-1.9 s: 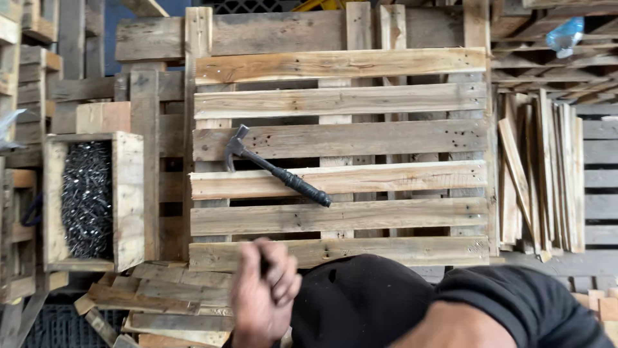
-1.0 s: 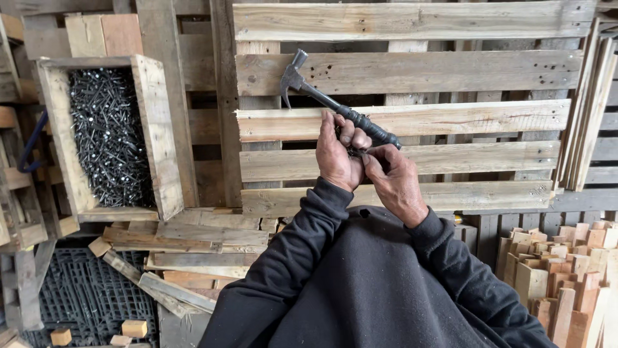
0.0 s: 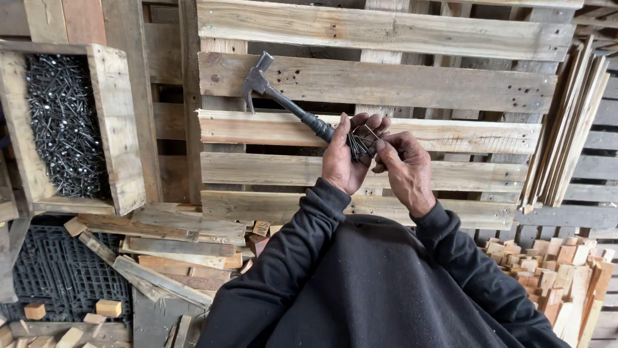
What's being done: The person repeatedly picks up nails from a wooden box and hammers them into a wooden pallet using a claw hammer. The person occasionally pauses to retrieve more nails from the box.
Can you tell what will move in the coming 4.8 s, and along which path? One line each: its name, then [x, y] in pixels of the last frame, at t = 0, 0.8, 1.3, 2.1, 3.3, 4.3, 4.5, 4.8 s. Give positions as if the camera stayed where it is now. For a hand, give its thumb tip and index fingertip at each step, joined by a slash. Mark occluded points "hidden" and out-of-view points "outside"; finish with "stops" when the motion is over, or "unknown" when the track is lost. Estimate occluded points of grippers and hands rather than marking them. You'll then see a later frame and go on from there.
claw hammer: [294, 109] [294, 109] [294, 109] [294, 109] [450, 84] [530, 51] outside [568, 49]
handful of nails: [358, 146] [360, 144] [364, 140] [357, 124] [377, 32] [351, 5] [355, 1] outside
left hand: [341, 118]/[363, 120] [351, 113]/[376, 115] [355, 111]/[382, 111] [347, 108]/[354, 109] [395, 29]/[387, 31] outside outside outside
right hand: [381, 143]/[380, 145] [380, 134]/[378, 128] [372, 123]/[371, 117] [361, 126]/[362, 125] [432, 128]/[425, 131] [514, 111]/[497, 103] [596, 119]/[566, 88] [543, 93]/[533, 91]

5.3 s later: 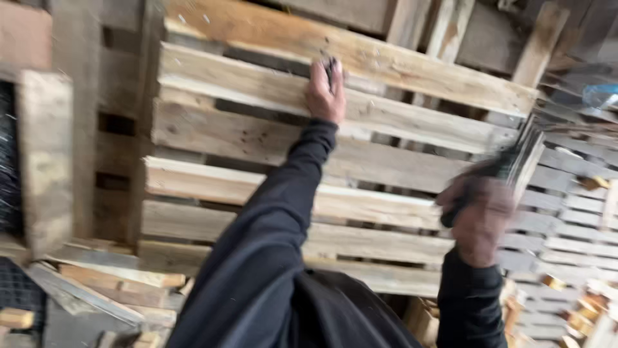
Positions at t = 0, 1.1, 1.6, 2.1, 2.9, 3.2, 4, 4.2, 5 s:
claw hammer: [488, 174] [396, 174] [394, 176] [413, 214] [562, 231] [377, 169] [385, 203] [377, 202] [367, 199]
handful of nails: [330, 72] [322, 109] [333, 121] [311, 106] [306, 106] [308, 106] [317, 144] [310, 145] [307, 128]
left hand: [338, 59]/[335, 61] [341, 107]/[340, 105] [348, 118]/[344, 113] [320, 101]/[318, 94] [315, 99]/[311, 99] [315, 95]/[313, 96] [321, 125]/[326, 132] [312, 128]/[321, 134] [344, 142]/[344, 137]
right hand: [498, 188]/[466, 193] [378, 206]/[377, 201] [376, 211]/[371, 210] [399, 214]/[396, 208] [545, 262]/[519, 208] [380, 196]/[382, 204] [372, 229]/[367, 227] [368, 230]/[364, 236] [365, 225]/[365, 227]

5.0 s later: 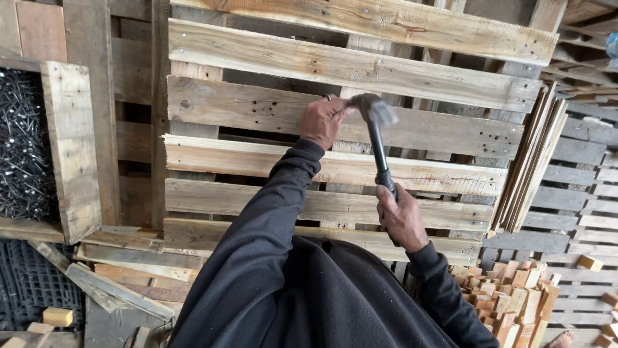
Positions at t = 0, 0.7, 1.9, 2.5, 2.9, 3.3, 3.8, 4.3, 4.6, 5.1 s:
claw hammer: [380, 159] [575, 190] [401, 177] [398, 182] [391, 184] [408, 194] [395, 199] [397, 191] [559, 263] [585, 259]
handful of nails: [312, 93] [309, 81] [323, 125] [333, 140] [335, 155] [337, 154] [348, 125] [357, 131] [351, 119] [339, 96]
left hand: [352, 108]/[351, 103] [315, 68]/[311, 73] [321, 102]/[332, 106] [336, 117]/[344, 120] [339, 132]/[346, 136] [342, 136]/[339, 135] [366, 128]/[365, 121] [372, 135]/[370, 129] [360, 109]/[359, 97] [350, 89]/[346, 88]
right hand: [381, 190]/[380, 194] [551, 191]/[499, 185] [394, 201]/[390, 210] [390, 207]/[386, 216] [381, 207]/[377, 216] [392, 222]/[383, 224] [382, 219]/[377, 220] [390, 220]/[385, 222] [498, 280]/[475, 236] [575, 261]/[530, 246]

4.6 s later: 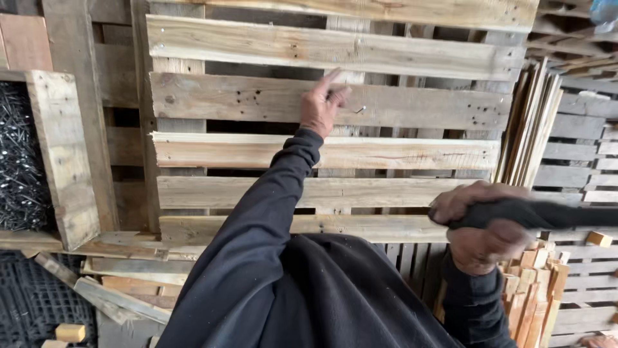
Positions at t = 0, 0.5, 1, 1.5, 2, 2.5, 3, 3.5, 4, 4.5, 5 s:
claw hammer: [550, 215] [577, 207] [595, 164] [523, 192] [413, 174] [393, 191] [395, 192] [389, 186] [402, 195] [375, 189] [382, 190]
handful of nails: [338, 101] [323, 79] [321, 79] [313, 96] [326, 157] [324, 162] [328, 138] [333, 145] [307, 125] [307, 125] hidden
left hand: [346, 91]/[344, 79] [333, 71]/[330, 71] [330, 73]/[327, 68] [307, 70]/[312, 77] [318, 132]/[328, 140] [333, 147]/[335, 134] [343, 136]/[342, 129] [344, 141]/[345, 134] [316, 113]/[318, 109] [311, 108]/[315, 110] [311, 106]/[316, 105]
right hand: [491, 239]/[466, 199] [566, 211]/[522, 202] [599, 200]/[560, 180] [434, 200]/[422, 192] [403, 205]/[396, 207] [387, 220]/[386, 223] [391, 218]/[388, 222] [388, 220]/[384, 223] [408, 218]/[397, 216] [391, 212]/[391, 213] [389, 216]/[387, 221]

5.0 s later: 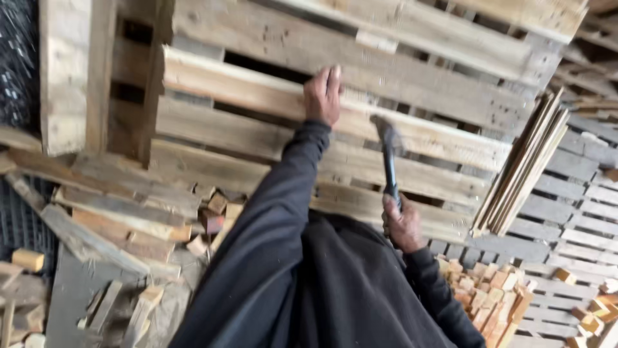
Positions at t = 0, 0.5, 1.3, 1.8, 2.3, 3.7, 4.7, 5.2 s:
claw hammer: [389, 169] [399, 162] [368, 181] [347, 191] [349, 191] [355, 202] [344, 215] [363, 203]
handful of nails: hidden hidden [319, 118] [336, 132] [322, 98] [305, 118] [307, 122] [308, 124]
left hand: [337, 67]/[341, 69] [340, 123]/[336, 100] [335, 124]/[335, 120] [345, 140]/[349, 132] [336, 92]/[333, 95] [323, 118]/[324, 125] [334, 160]/[337, 153] [313, 120]/[312, 123]
right hand: [391, 196]/[387, 203] [396, 188]/[391, 200] [356, 207]/[354, 207] [332, 217]/[331, 222] [344, 214]/[338, 222] [344, 221]/[337, 228] [335, 241]/[333, 246] [356, 235]/[346, 245]

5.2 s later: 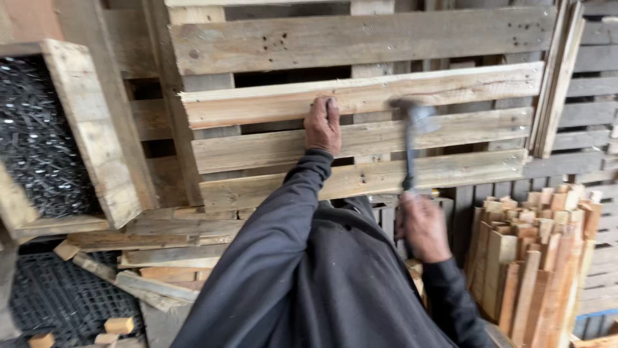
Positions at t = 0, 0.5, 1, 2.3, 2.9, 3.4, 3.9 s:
claw hammer: [409, 164] [405, 162] [409, 171] [384, 198] [389, 200] [387, 200] [411, 202]
handful of nails: [327, 108] [328, 107] hidden [351, 153] [356, 149] [360, 146] hidden
left hand: [332, 102]/[331, 105] [334, 98]/[333, 100] [328, 93]/[330, 100] [357, 138]/[353, 142] [347, 152]/[344, 147] [374, 148]/[376, 142] [376, 150]/[381, 141]
right hand: [413, 198]/[406, 210] [412, 202]/[405, 203] [404, 202]/[399, 215] [378, 219]/[373, 227] [380, 221]/[373, 228] [377, 224]/[372, 231] [399, 236]/[392, 242]

